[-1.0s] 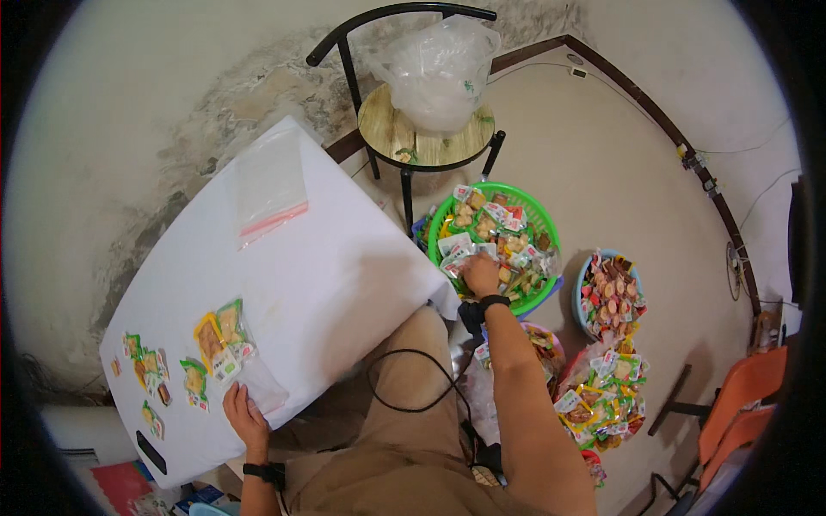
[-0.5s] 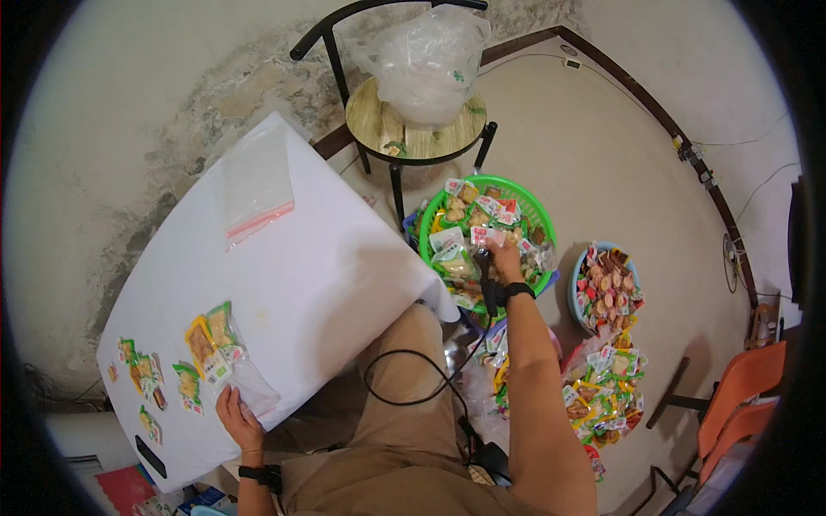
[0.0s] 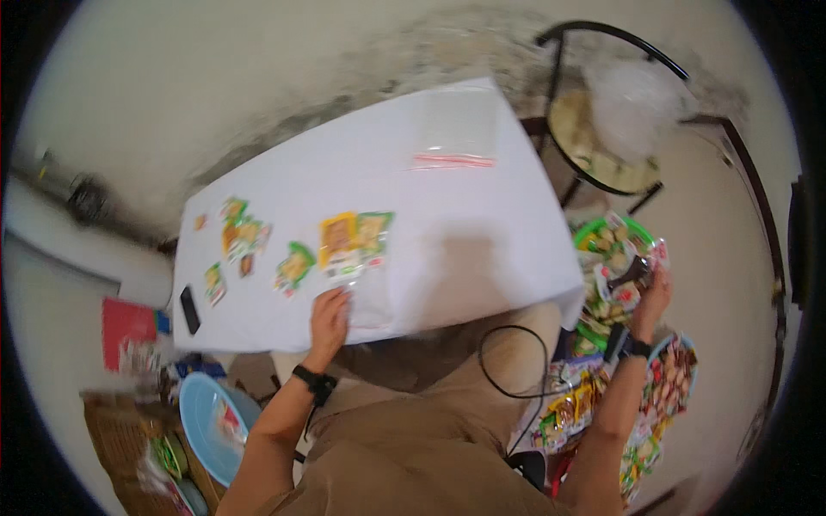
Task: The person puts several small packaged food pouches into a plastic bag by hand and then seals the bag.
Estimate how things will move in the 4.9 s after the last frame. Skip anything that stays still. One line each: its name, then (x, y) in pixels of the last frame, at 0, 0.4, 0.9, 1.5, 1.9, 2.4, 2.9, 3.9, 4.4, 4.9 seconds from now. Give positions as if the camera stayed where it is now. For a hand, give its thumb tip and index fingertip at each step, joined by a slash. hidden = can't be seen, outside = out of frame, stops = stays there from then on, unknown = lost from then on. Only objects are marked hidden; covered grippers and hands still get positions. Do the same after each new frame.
clear pouch of dark meat with red label: (632, 273) (396, 319) (381, 337) (358, 281) (368, 248) (358, 254) stops
small clear packet with yellow snack: (200, 222) (200, 222) (200, 222) (200, 222) (200, 222) (200, 222) (200, 222) (207, 226) (200, 235) (256, 302)
left hand: (343, 308)/(345, 298) (340, 296)/(341, 287) (352, 285)/(353, 275) (369, 304)/(370, 290) (380, 314)/(384, 302) (363, 307)/(366, 291) (269, 267)/(258, 253) (213, 225)/(209, 230) (203, 237)/(205, 237) (255, 310)/(265, 297)
right hand: (655, 268)/(650, 262) (464, 303)/(459, 299) (425, 353)/(424, 336) (385, 305)/(382, 290) (397, 269)/(387, 257) (402, 280)/(391, 280) (345, 357)/(346, 353) (354, 357)/(340, 338) (333, 358)/(322, 337) (374, 362)/(359, 348)

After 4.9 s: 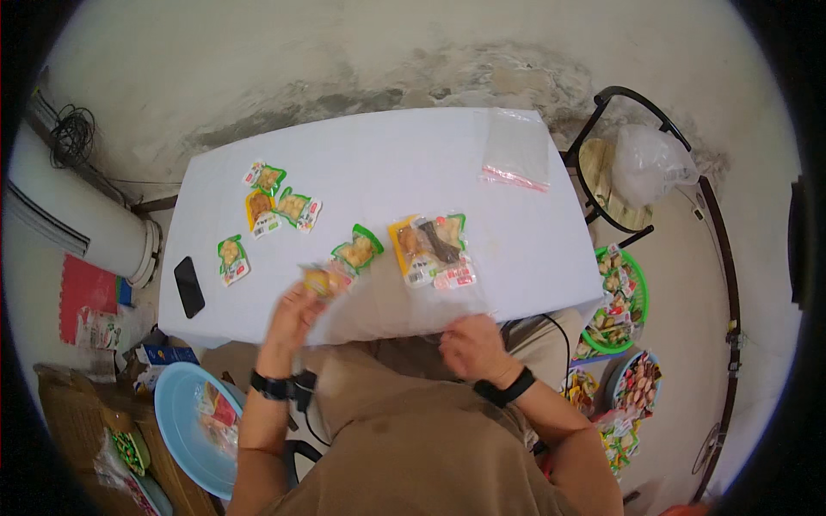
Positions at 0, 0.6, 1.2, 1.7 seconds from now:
small clear packet with yellow snack: (319, 281) (445, 320) (435, 275) (306, 282)
left hand: (311, 289)/(321, 277) (439, 325)/(444, 316) (433, 288)/(433, 277) (301, 292)/(310, 280)
right hand: (446, 351)/(440, 337) (467, 300)/(470, 296) (451, 313)/(454, 310) (456, 315)/(459, 311)

